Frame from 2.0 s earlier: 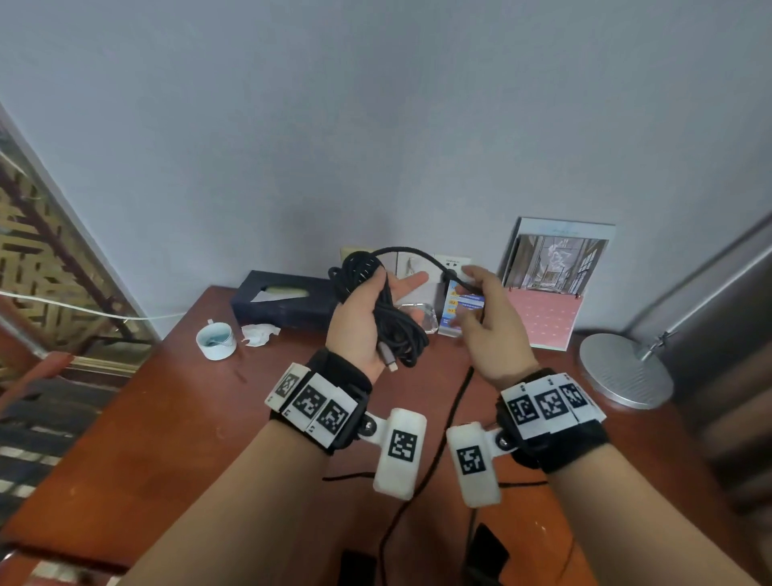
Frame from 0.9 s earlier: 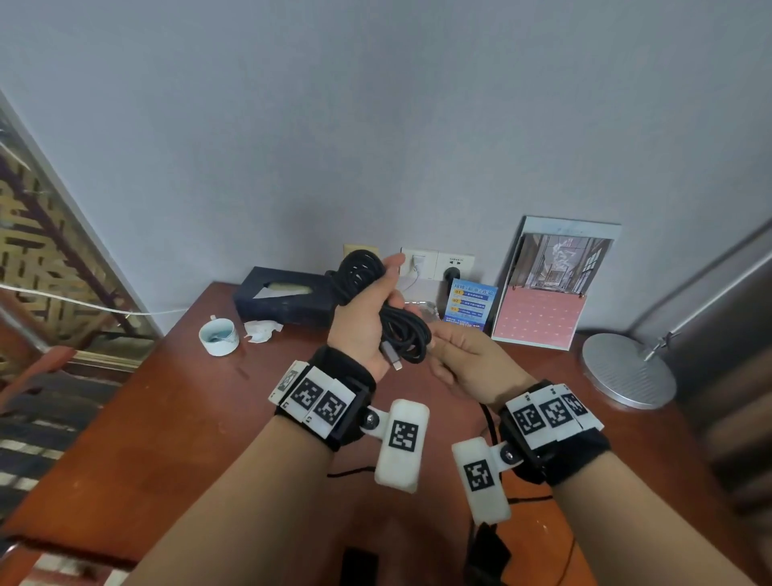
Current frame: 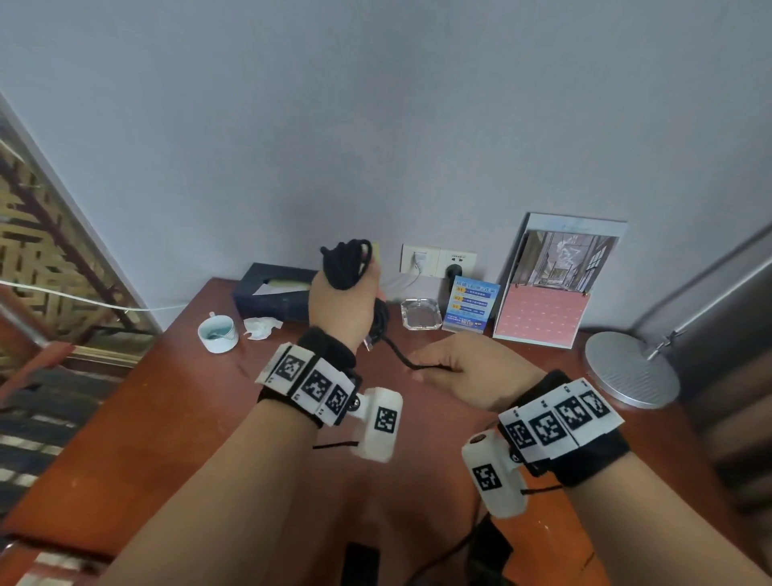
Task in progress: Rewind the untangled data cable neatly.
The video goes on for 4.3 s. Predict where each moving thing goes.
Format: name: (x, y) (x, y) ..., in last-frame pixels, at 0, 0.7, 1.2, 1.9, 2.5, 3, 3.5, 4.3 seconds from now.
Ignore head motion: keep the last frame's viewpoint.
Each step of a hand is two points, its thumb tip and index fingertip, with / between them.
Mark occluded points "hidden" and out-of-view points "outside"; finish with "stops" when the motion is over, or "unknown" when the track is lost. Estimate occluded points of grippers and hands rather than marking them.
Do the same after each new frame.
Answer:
black data cable: (355, 286) (408, 347) (356, 306) (402, 327) (354, 295) (327, 276) (376, 285) (411, 344)
left hand: (373, 256)/(365, 267) (447, 379)/(450, 344) (389, 298)/(380, 290) (435, 300)/(438, 307) (371, 264)/(373, 265) (346, 242)/(339, 259) (410, 267)/(394, 278) (448, 336)/(442, 339)
right hand: (414, 371)/(400, 370) (424, 352)/(457, 326) (465, 320)/(465, 315) (425, 332)/(424, 341) (423, 336)/(447, 352) (441, 325)/(451, 329) (421, 354)/(401, 351) (422, 323)/(448, 313)

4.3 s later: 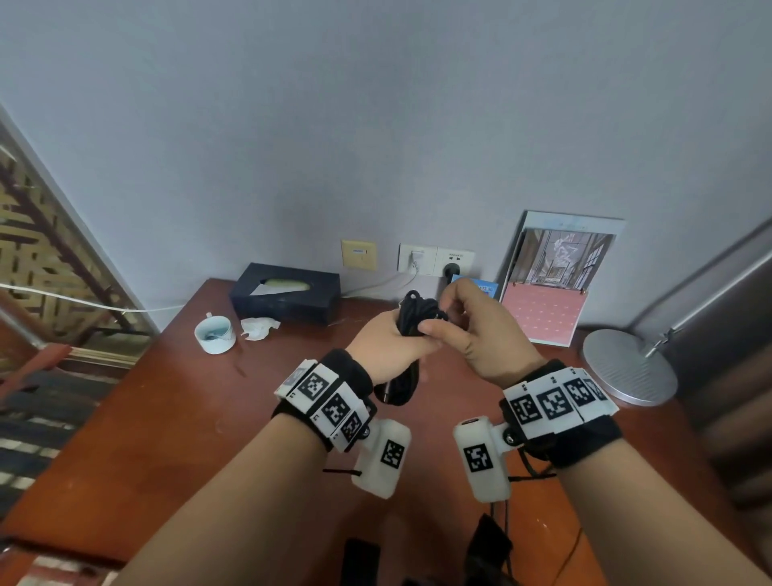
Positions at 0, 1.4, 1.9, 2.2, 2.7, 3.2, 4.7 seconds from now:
black data cable: (408, 344) (379, 316) (365, 278) (367, 276) (336, 278) (378, 292) (412, 348)
left hand: (444, 335)/(438, 339) (395, 291)/(395, 294) (377, 247)/(377, 267) (382, 245)/(381, 264) (361, 244)/(348, 250) (403, 283)/(388, 275) (445, 340)/(444, 338)
right hand: (419, 323)/(445, 313) (431, 366)/(430, 339) (428, 384)/(413, 343) (398, 390)/(390, 365) (458, 328)/(461, 335) (435, 377)/(424, 380) (468, 291)/(467, 309)

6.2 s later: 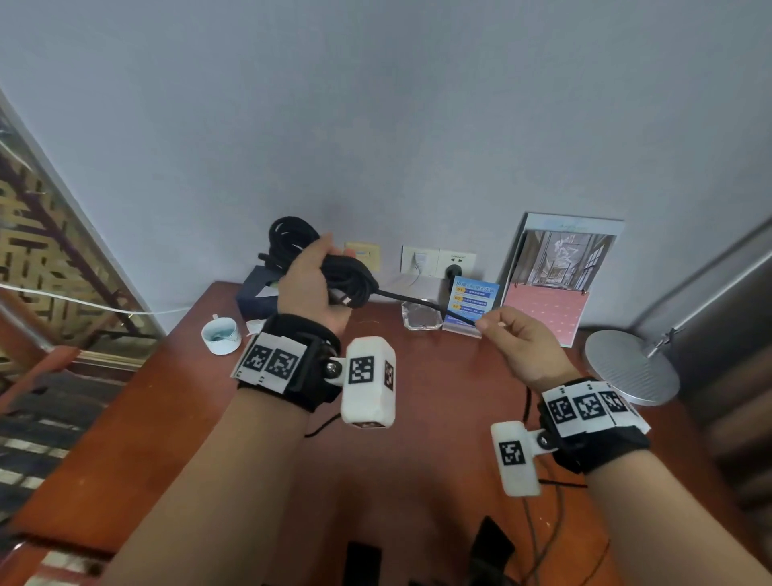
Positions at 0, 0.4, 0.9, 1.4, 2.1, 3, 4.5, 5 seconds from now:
black data cable: (323, 262) (324, 254) (411, 323) (417, 333) (415, 322) (371, 290) (426, 355) (397, 330)
left hand: (339, 238)/(338, 254) (355, 231)/(333, 231) (444, 279)/(437, 302) (452, 313)/(453, 312) (445, 314)/(449, 308) (388, 267)/(387, 271) (465, 382)/(457, 353) (420, 310)/(424, 315)
right hand: (475, 321)/(476, 331) (432, 360)/(427, 362) (435, 310)/(448, 324) (456, 301)/(466, 310) (443, 314)/(440, 330) (427, 350)/(418, 351) (433, 348)/(470, 326) (465, 311)/(470, 318)

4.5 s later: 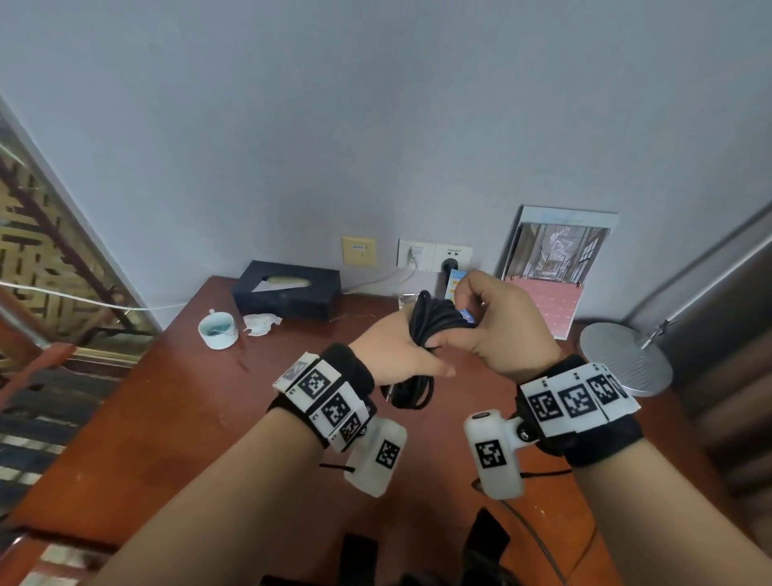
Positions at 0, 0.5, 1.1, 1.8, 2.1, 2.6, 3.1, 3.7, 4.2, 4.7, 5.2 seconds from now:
black data cable: (422, 344) (393, 321) (408, 326) (334, 270) (343, 263) (336, 268) (327, 256) (404, 319) (417, 348) (390, 310) (403, 312)
left hand: (460, 371)/(453, 343) (416, 301)/(420, 305) (434, 320)/(441, 313) (349, 246)/(349, 257) (357, 238)/(355, 251) (352, 240)/(343, 241) (355, 242)/(333, 237) (449, 309)/(419, 284) (451, 343)/(451, 341) (415, 287)/(419, 291) (433, 300)/(437, 291)
right hand: (429, 338)/(466, 316) (461, 301)/(465, 308) (431, 300)/(431, 314) (447, 339)/(434, 344) (427, 372)/(403, 351) (455, 313)/(450, 325) (451, 333)/(445, 335) (428, 329)/(453, 325) (422, 312)/(459, 309) (450, 293)/(449, 305) (433, 331)/(416, 346)

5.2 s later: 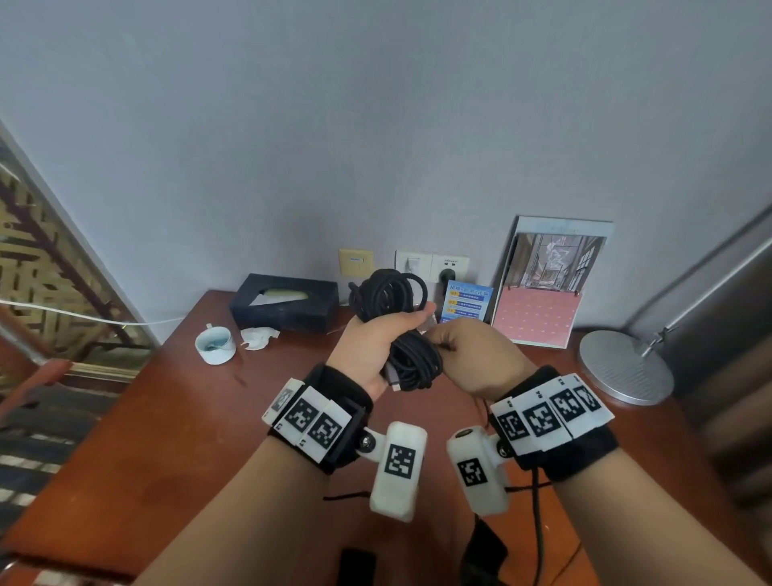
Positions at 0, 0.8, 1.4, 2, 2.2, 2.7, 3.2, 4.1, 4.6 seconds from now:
black data cable: (399, 329) (335, 291) (397, 329) (412, 356) (398, 343) (400, 331) (407, 334) (349, 304) (404, 367)
left hand: (429, 316)/(432, 307) (354, 269)/(344, 274) (428, 298)/(417, 311) (456, 356)/(447, 333) (428, 321)/(421, 327) (423, 318)/(432, 308) (434, 322)/(435, 309) (368, 297)/(348, 284) (450, 373)/(426, 337)
right hand: (429, 347)/(413, 362) (435, 342)/(441, 349) (401, 362)/(430, 343) (420, 328)/(436, 314) (447, 296)/(453, 306) (425, 321)/(438, 346) (436, 347)/(416, 354) (419, 376)/(412, 371) (408, 364)/(433, 309)

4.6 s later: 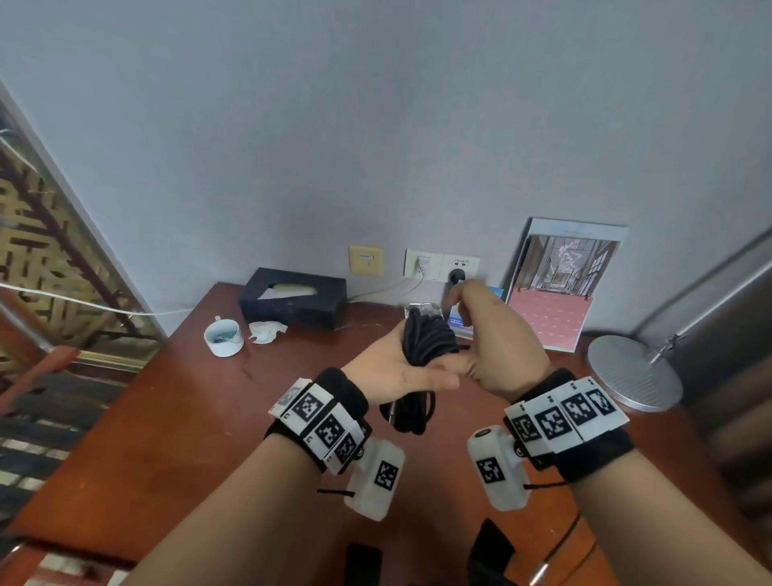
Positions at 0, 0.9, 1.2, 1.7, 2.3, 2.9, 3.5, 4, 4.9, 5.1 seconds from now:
black data cable: (419, 366) (426, 363) (428, 373) (402, 335) (408, 317) (389, 322) (438, 396) (418, 351) (417, 348) (420, 343)
left hand: (467, 373)/(440, 336) (454, 381)/(431, 330) (445, 390)/(436, 374) (421, 336)/(423, 336) (429, 322)/(439, 309) (395, 346)/(383, 322) (406, 398)/(418, 384) (447, 368)/(423, 328) (418, 330)/(413, 321) (419, 328)/(419, 316)
right hand: (423, 363)/(450, 309) (435, 359)/(428, 324) (438, 367)/(429, 329) (470, 303)/(475, 324) (445, 344)/(413, 299) (450, 352)/(442, 355) (428, 368)/(434, 368) (450, 362)/(437, 347) (435, 343)/(432, 339) (429, 343)/(453, 354)

